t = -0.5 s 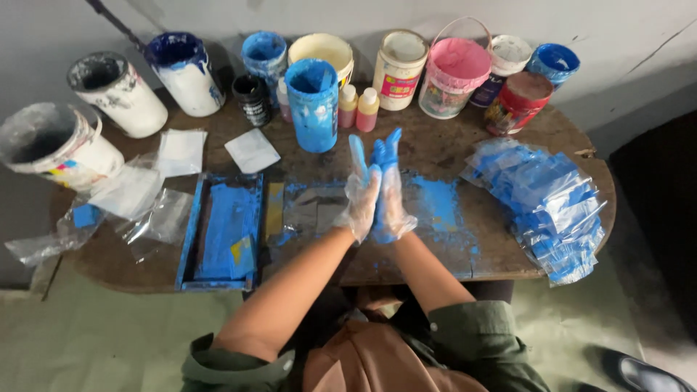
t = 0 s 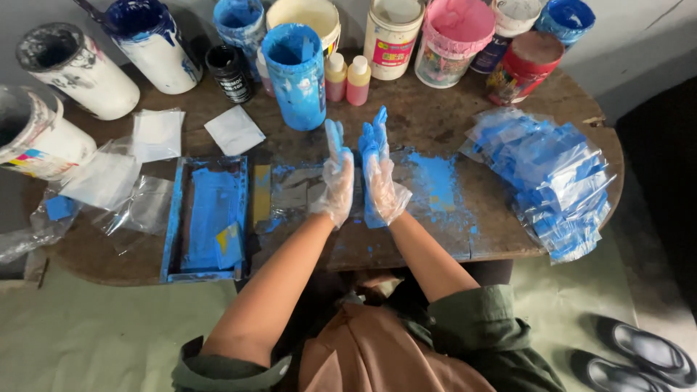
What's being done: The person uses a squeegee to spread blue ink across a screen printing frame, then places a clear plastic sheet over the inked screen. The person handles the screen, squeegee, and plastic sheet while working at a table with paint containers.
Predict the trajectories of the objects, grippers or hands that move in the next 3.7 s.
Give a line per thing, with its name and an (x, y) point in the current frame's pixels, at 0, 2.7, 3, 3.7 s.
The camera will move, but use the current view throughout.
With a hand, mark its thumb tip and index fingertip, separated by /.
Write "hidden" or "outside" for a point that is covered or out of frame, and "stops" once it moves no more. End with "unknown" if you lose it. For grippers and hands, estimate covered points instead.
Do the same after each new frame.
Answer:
blue-inked screen printing frame with squeegee: (207, 219) hidden (220, 244) (417, 210)
right hand: (369, 140)/(382, 113) (486, 191)/(483, 177) (476, 181)/(489, 176) (447, 207)/(461, 198)

